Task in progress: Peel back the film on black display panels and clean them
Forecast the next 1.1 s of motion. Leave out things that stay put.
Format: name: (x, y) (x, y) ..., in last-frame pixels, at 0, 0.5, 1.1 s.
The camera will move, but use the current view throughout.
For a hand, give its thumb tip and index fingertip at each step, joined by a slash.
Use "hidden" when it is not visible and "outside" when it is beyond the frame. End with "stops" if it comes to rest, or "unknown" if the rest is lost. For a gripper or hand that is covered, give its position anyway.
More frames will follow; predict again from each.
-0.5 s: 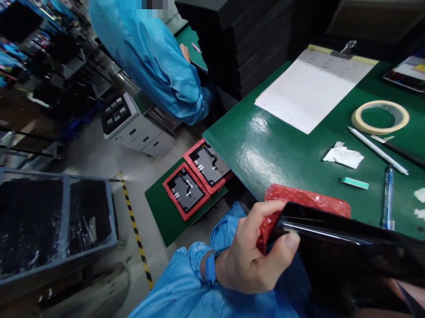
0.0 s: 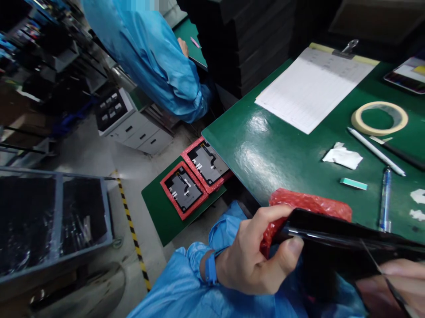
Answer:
black display panel: (349, 265) (283, 237) (286, 267)
red bubble wrap sleeve: (305, 204) (267, 189) (270, 211)
left hand: (303, 240)/(299, 212) (240, 201)/(239, 190) (244, 226)/(246, 208)

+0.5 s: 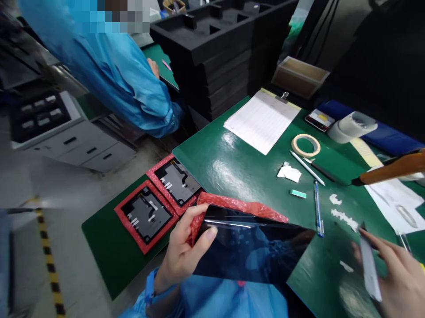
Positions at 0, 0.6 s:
black display panel: (251, 250) (255, 279)
red bubble wrap sleeve: (236, 206) (240, 226)
left hand: (212, 221)/(211, 209) (216, 246)/(218, 226)

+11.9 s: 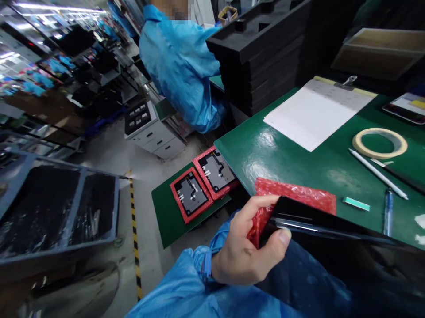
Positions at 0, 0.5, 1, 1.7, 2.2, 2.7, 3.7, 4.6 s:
black display panel: (345, 263) (335, 258) (311, 278) (283, 279) (293, 276) (285, 274) (285, 280) (287, 279)
red bubble wrap sleeve: (292, 194) (285, 193) (279, 202) (283, 220) (283, 217) (271, 209) stops
white cleaning cloth: hidden hidden (294, 215) (344, 161) stops
green and white eraser: (356, 203) (356, 203) (356, 203) (356, 203) (318, 203) (291, 212) (288, 217) (296, 223)
left hand: (289, 230)/(284, 203) (285, 231)/(281, 202) (282, 237)/(289, 214) (261, 232)/(265, 216) (266, 236)/(275, 221) (267, 241)/(275, 224) (270, 245)/(278, 227) (269, 246)/(278, 230)

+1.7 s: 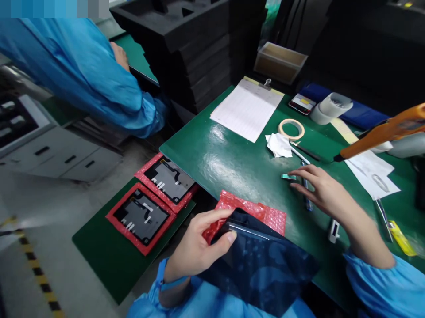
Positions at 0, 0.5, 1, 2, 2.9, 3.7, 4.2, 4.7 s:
red bubble wrap sleeve: (247, 209) (247, 208) (235, 205) (237, 206) (237, 206) (236, 206) (236, 210) (236, 210)
green and white eraser: (289, 177) (271, 189) (253, 204) (253, 210) (259, 214) (263, 218) (253, 215) (255, 215)
left hand: (231, 230)/(231, 212) (237, 233)/(242, 214) (238, 238)/(241, 217) (242, 240)/(245, 220) (241, 241)/(245, 222) (238, 239)/(243, 221) (243, 243)/(249, 225) (245, 242)/(250, 226)
right hand: (293, 181)/(289, 177) (276, 193)/(267, 183) (262, 211)/(247, 199) (261, 218)/(249, 208) (259, 216)/(258, 212) (264, 221)/(263, 219) (263, 221)/(249, 211) (266, 224)/(256, 213)

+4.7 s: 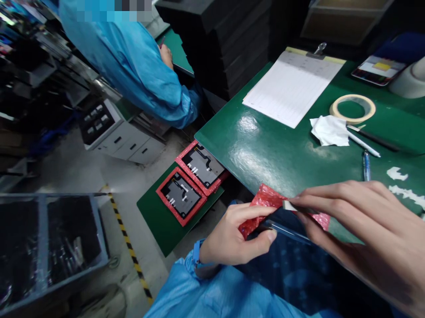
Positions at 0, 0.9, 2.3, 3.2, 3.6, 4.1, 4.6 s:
black display panel: (299, 267) (298, 264) (283, 259) (285, 261) (287, 260) (281, 265) (285, 270)
red bubble wrap sleeve: (270, 200) (270, 199) (277, 202) (260, 200) (270, 197) (272, 194) (296, 215)
white cleaning cloth: (330, 131) (330, 131) (300, 174) (284, 214) (313, 227) (309, 227) (296, 196)
green and white eraser: (294, 207) (295, 207) hidden (326, 175) (326, 175) (326, 175) hidden
left hand: (278, 234)/(285, 219) (275, 230)/(282, 214) (266, 229)/(273, 214) (270, 230)/(280, 220) (269, 228)/(275, 207) (272, 225)/(274, 209) (277, 230)/(278, 212)
right hand: (309, 218)/(296, 205) (303, 218)/(294, 206) (299, 165)/(303, 170) (276, 211)/(279, 216) (301, 224)/(309, 231) (297, 224)/(305, 229) (290, 199)/(296, 201)

